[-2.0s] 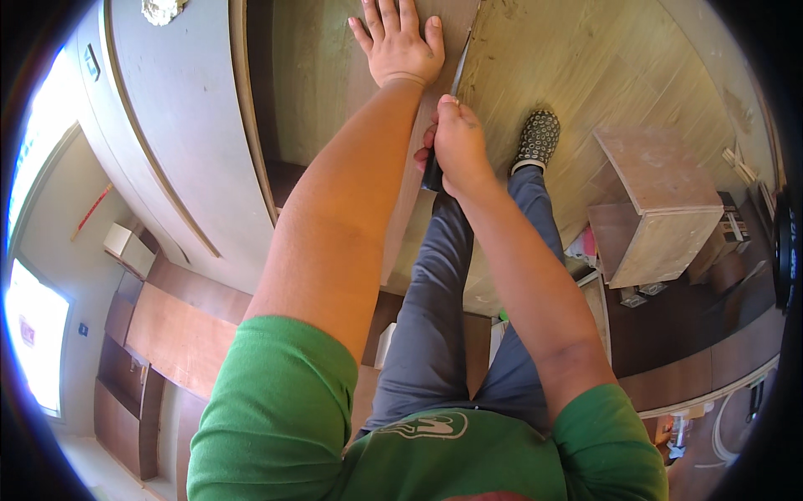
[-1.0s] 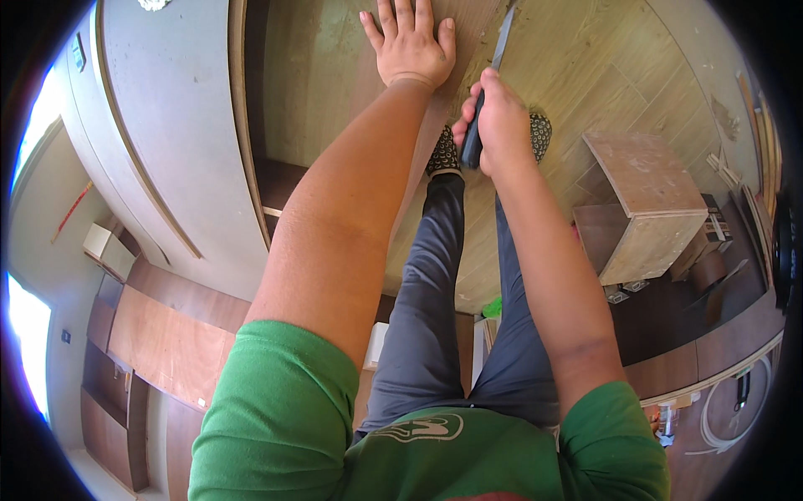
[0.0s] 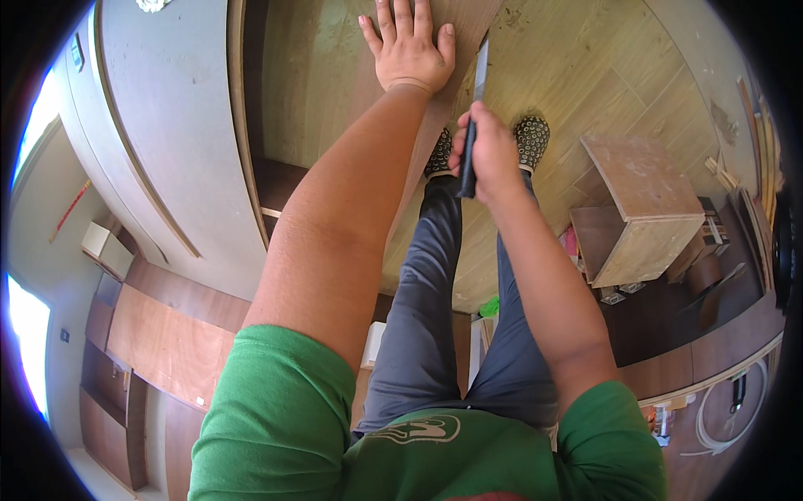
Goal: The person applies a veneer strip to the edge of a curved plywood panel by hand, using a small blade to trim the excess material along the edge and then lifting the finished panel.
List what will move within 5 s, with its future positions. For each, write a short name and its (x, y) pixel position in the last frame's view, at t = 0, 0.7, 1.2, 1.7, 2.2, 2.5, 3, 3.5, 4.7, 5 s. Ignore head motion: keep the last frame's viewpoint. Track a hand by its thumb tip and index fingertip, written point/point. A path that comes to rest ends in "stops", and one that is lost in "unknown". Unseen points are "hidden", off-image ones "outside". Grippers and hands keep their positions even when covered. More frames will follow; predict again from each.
black-handled trimming knife: (476, 113) (446, 146) (439, 161) (430, 166) (422, 194) (419, 187) (431, 175) (451, 183) (435, 164) (447, 129)
right hand: (474, 104)/(464, 123) (446, 123)/(437, 141) (428, 152)/(420, 165) (426, 148)/(417, 165) (414, 187)/(407, 204) (413, 176)/(406, 192) (423, 175)/(417, 189) (441, 188)/(436, 185) (425, 172)/(437, 151) (438, 141)/(450, 115)

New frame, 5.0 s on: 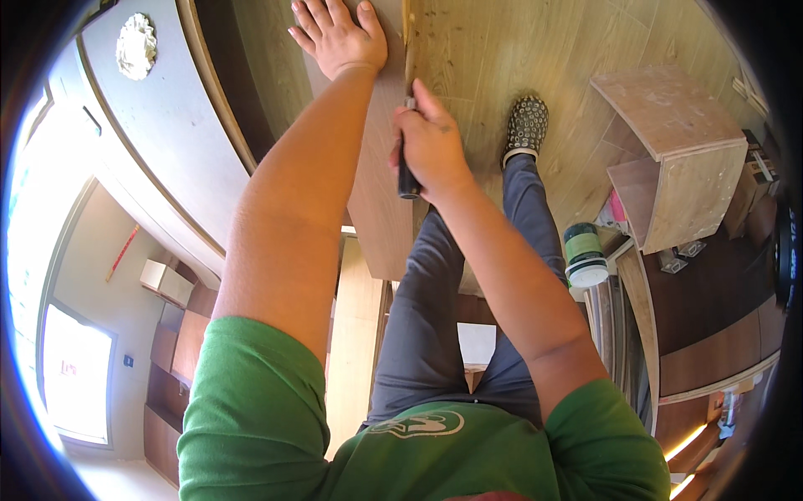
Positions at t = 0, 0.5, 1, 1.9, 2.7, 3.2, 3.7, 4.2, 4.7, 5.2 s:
black-handled trimming knife: (410, 103) (428, 133) (411, 129) (437, 85) (462, 76) (427, 80) (430, 77) (435, 76) (429, 76) (454, 42)
right hand: (398, 116)/(415, 89) (415, 140)/(413, 144) (404, 130)/(400, 143) (412, 94)/(421, 89) (436, 73)/(442, 74) (405, 90)/(409, 76) (405, 85)/(414, 76) (407, 84)/(417, 75) (405, 83)/(415, 79) (425, 40)/(436, 49)

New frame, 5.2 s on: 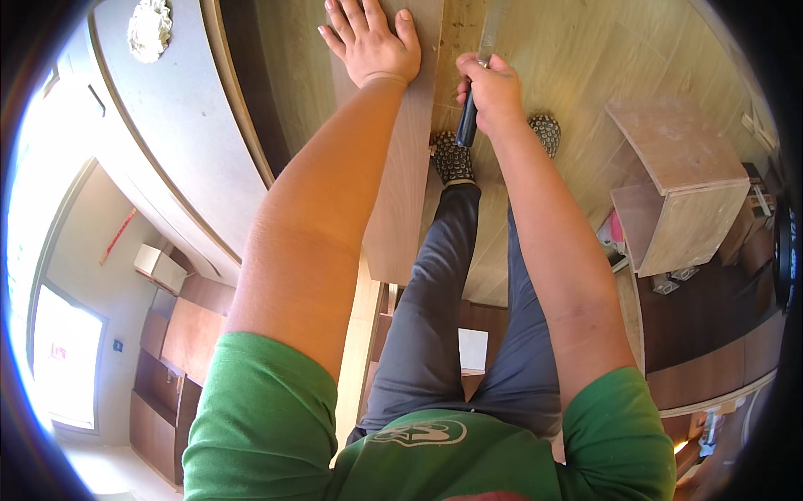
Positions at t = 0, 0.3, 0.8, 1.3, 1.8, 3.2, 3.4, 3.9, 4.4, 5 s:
black-handled trimming knife: (483, 60) (460, 54) (480, 34) (511, 80) (504, 103) (483, 175) (462, 176) (449, 173) (457, 154) (462, 148)
right hand: (455, 55)/(464, 64) (428, 48)/(444, 53) (460, 29)/(464, 31) (496, 100)/(511, 74) (494, 149)/(512, 115) (480, 199)/(482, 174) (462, 194)/(456, 179) (448, 190)/(445, 173) (456, 176)/(455, 162) (462, 163)/(463, 147)

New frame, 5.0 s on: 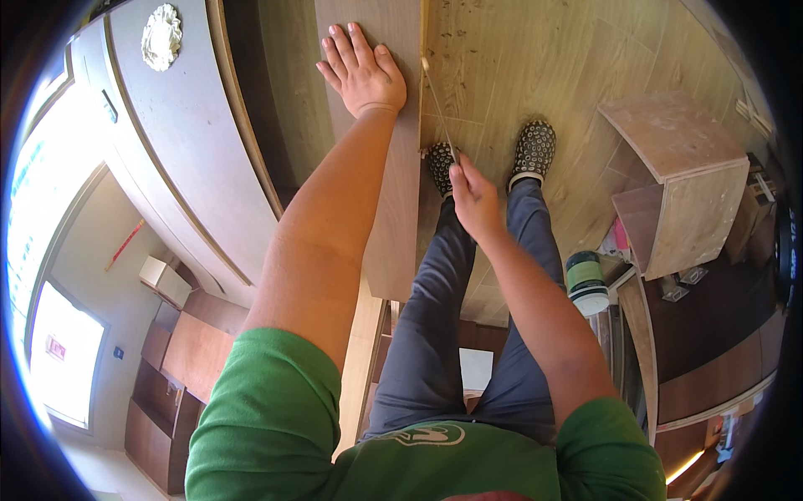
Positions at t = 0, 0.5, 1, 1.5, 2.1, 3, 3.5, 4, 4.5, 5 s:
black-handled trimming knife: (453, 152) (453, 140) (457, 163) (458, 149) (447, 54) (451, 60) (460, 59) (482, 49) (458, 89) (463, 46)
right hand: (453, 165)/(455, 152) (453, 154)/(453, 142) (458, 176)/(461, 164) (452, 168)/(455, 162) (424, 55)/(429, 55) (422, 64)/(430, 66) (428, 53)/(443, 61) (463, 50)/(464, 51) (453, 114)/(461, 89) (455, 63)/(463, 42)

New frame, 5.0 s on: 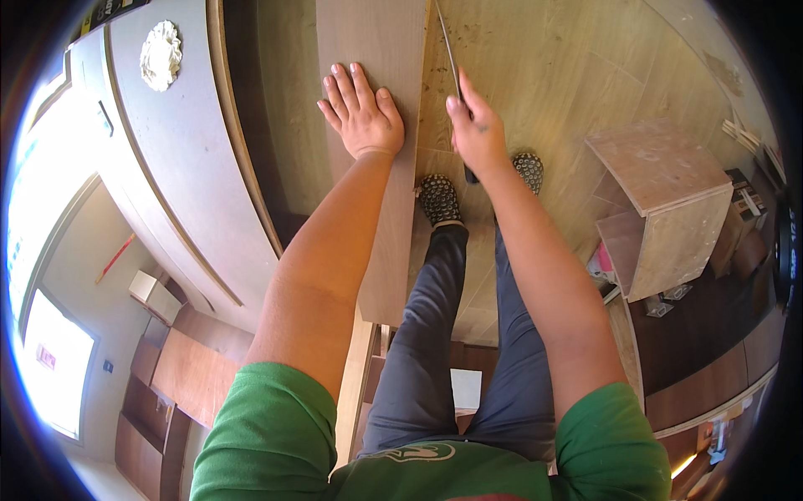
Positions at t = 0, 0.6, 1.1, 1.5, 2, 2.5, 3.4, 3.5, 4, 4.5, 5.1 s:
black-handled trimming knife: (458, 88) (464, 81) (476, 148) (428, 200) (423, 190) (420, 220) (424, 231) (426, 227) (430, 224) (437, 225) (420, 243)
right hand: (450, 106)/(458, 83) (456, 95)/(465, 72) (463, 168)/(461, 162) (421, 216)/(419, 227) (417, 189)/(412, 200) (413, 209)/(411, 221) (416, 225)/(416, 238) (418, 212)/(417, 227) (421, 205)/(421, 220) (430, 217)/(432, 228) (410, 231)/(411, 241)

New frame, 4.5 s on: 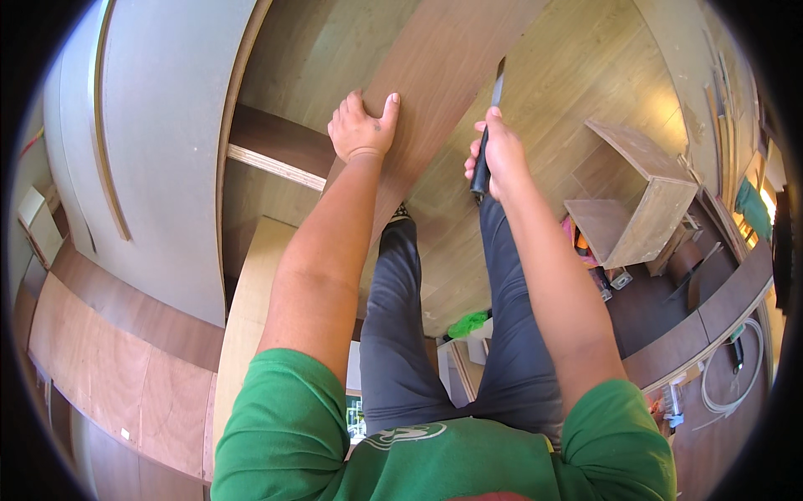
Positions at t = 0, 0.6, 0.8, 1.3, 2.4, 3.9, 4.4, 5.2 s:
black-handled trimming knife: (491, 125) (463, 140) (467, 146) (455, 161) (511, 125) (530, 79) (541, 70) (528, 65)
left hand: (394, 97)/(358, 93) (394, 96)/(359, 91) (392, 97)/(357, 93) (391, 97)/(356, 93) (389, 85)/(349, 92) (359, 149)/(334, 145) stops
right hand: (487, 113)/(478, 130) (457, 122)/(451, 136) (459, 138)/(453, 152) (446, 148)/(442, 163) (491, 118)/(494, 128) (505, 64)/(514, 78) (515, 66)/(524, 68) (505, 65)/(518, 61)

